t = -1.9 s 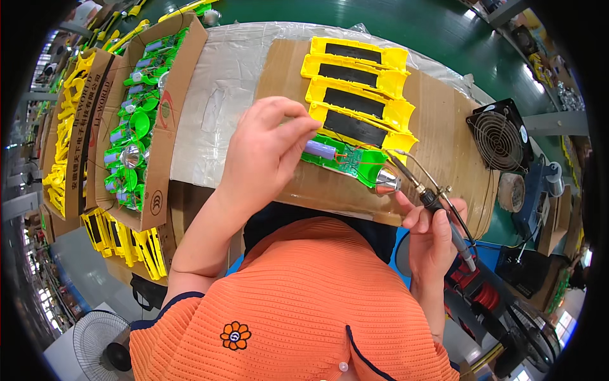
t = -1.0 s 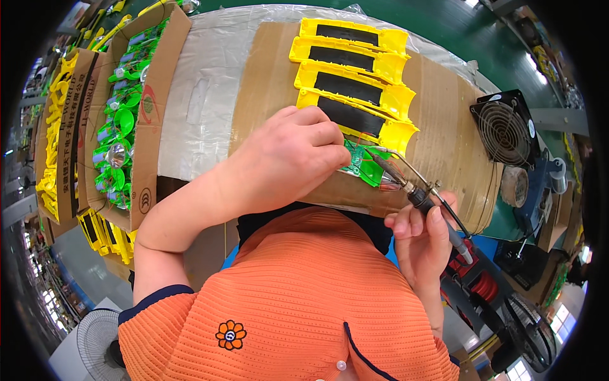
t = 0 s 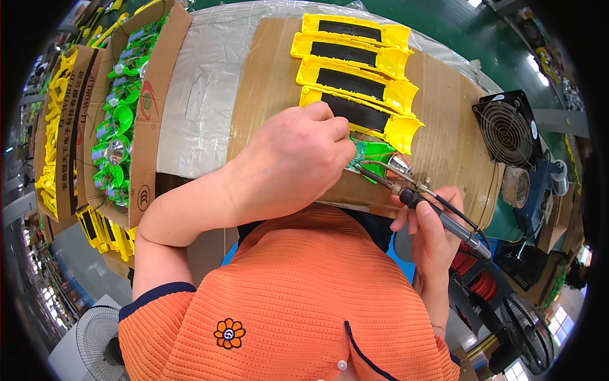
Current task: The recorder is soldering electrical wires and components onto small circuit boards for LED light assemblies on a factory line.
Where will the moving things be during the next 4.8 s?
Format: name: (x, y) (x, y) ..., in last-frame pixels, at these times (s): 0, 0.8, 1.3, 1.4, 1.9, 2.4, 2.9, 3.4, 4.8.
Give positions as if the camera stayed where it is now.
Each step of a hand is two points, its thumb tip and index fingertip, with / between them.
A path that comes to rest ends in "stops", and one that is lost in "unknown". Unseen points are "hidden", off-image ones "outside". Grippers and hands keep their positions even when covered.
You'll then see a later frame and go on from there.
soldering iron: (414, 199) (456, 174) (455, 170) (459, 170) (456, 173) (459, 168) (457, 171) (461, 176) (414, 154)
green flashlight housing with circuit board: (362, 158) (367, 157) (356, 164) (359, 171) outside outside stops
yellow cover with solar panel: (360, 113) (360, 113) (355, 133) (355, 141) outside outside stops
green flashlight housing with circuit board: hidden hidden hidden hidden hidden hidden (117, 70) (343, 123) (347, 127)
left hand: (331, 161)/(331, 157) (334, 160)/(338, 154) (311, 152)/(337, 121) (312, 155)/(342, 130) outside (110, 80)/(123, 61) (99, 89)/(102, 62) (310, 137)/(325, 107) (334, 133)/(330, 129)
right hand: (421, 203)/(428, 201) (467, 182)/(463, 178) (467, 179)/(464, 180) (472, 178)/(467, 185) (465, 179)/(465, 178) (472, 176)/(468, 172) (467, 178)/(466, 176) (473, 182)/(469, 179) (426, 156)/(432, 152)

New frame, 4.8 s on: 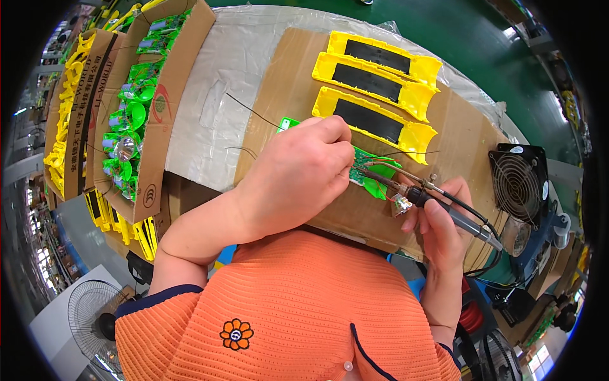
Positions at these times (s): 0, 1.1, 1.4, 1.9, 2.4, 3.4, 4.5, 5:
soldering iron: (420, 198) (419, 197) (453, 205) (483, 195) (460, 167) (432, 199) (431, 198) (450, 207)
green flashlight housing with circuit board: (358, 166) (355, 183) stops
yellow cover with solar panel: (372, 122) (372, 122) (372, 122) (372, 122) (381, 128) (404, 174) stops
left hand: (344, 167)/(341, 163) (342, 168)/(342, 165) (342, 170)/(342, 166) (370, 166)/(374, 151) (336, 118)/(338, 111) (371, 145)/(372, 145) unknown
right hand: (431, 203)/(438, 198) (430, 200)/(437, 197) (466, 211)/(469, 204) (494, 206)/(493, 194) (469, 178)/(469, 169) (440, 201)/(445, 199) (437, 202)/(446, 199) (460, 212)/(462, 207)

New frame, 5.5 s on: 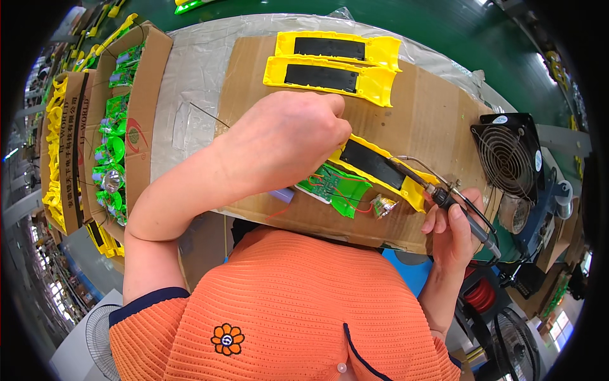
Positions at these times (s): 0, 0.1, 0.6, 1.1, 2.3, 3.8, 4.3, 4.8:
soldering iron: (443, 199) (444, 199) (443, 199) (434, 203) (429, 215) (431, 215) (448, 206) (448, 196)
left hand: (331, 140)/(325, 138) (330, 139)/(325, 137) (331, 145)/(332, 139) (359, 183)/(363, 177) (368, 171)/(355, 170) (366, 172)/(355, 169) (366, 173)/(356, 168) (353, 168)/(344, 167)
right hand: (453, 206)/(456, 199) (453, 206)/(456, 199) (453, 207)/(455, 200) (448, 209)/(445, 204) (430, 223)/(441, 217) (433, 220)/(442, 217) (457, 216)/(457, 207) (458, 206)/(459, 197)

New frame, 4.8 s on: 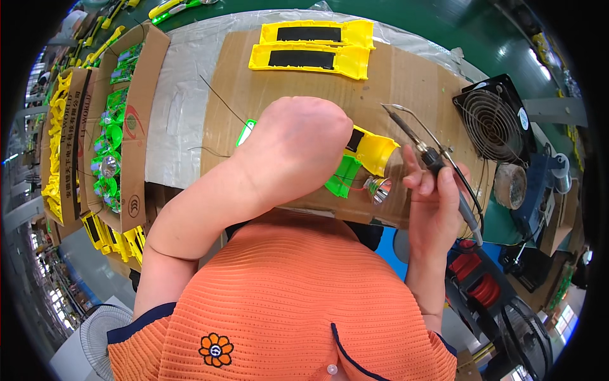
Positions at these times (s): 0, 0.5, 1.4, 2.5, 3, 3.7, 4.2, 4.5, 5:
soldering iron: (434, 162) (435, 212) (383, 212) (439, 190) (444, 191) (441, 186) (452, 174) (452, 177) (451, 180)
green flashlight housing with circuit board: (338, 173) (338, 173) (315, 166) (317, 168) (317, 189) outside outside stops
yellow cover with solar panel: (360, 141) (360, 141) (360, 141) (360, 141) (329, 164) outside outside stops
purple battery with wires: (246, 164) (246, 164) (246, 164) (246, 164) (246, 164) (246, 164) (248, 156) (175, 113) (175, 113)
green flashlight housing with circuit board: hidden hidden hidden hidden hidden hidden (117, 64) (117, 64) (145, 52)
left hand: (333, 140)/(325, 140) (231, 121)/(216, 120) (291, 169)/(296, 162) (290, 167)/(294, 157) (289, 181)/(318, 152) outside (234, 151)/(237, 145) (160, 94)/(159, 91) (128, 60)/(136, 50)
right hand: (446, 171)/(446, 162) (448, 222)/(448, 211) (390, 216)/(400, 210) (450, 197)/(447, 195) (455, 197)/(452, 206) (453, 194)/(450, 196) (465, 182)/(451, 199) (465, 183)/(452, 198) (463, 189)/(456, 194)

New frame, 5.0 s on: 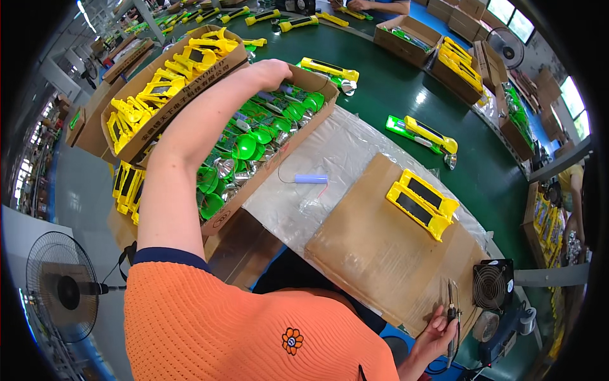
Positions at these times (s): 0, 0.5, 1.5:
green flashlight housing with circuit board: (298, 94) (335, 81) (392, 253)
yellow cover with solar panel: (417, 210) (417, 210) (413, 242)
left hand: (278, 85)/(288, 82) (295, 78)/(314, 64) (383, 228)/(404, 221)

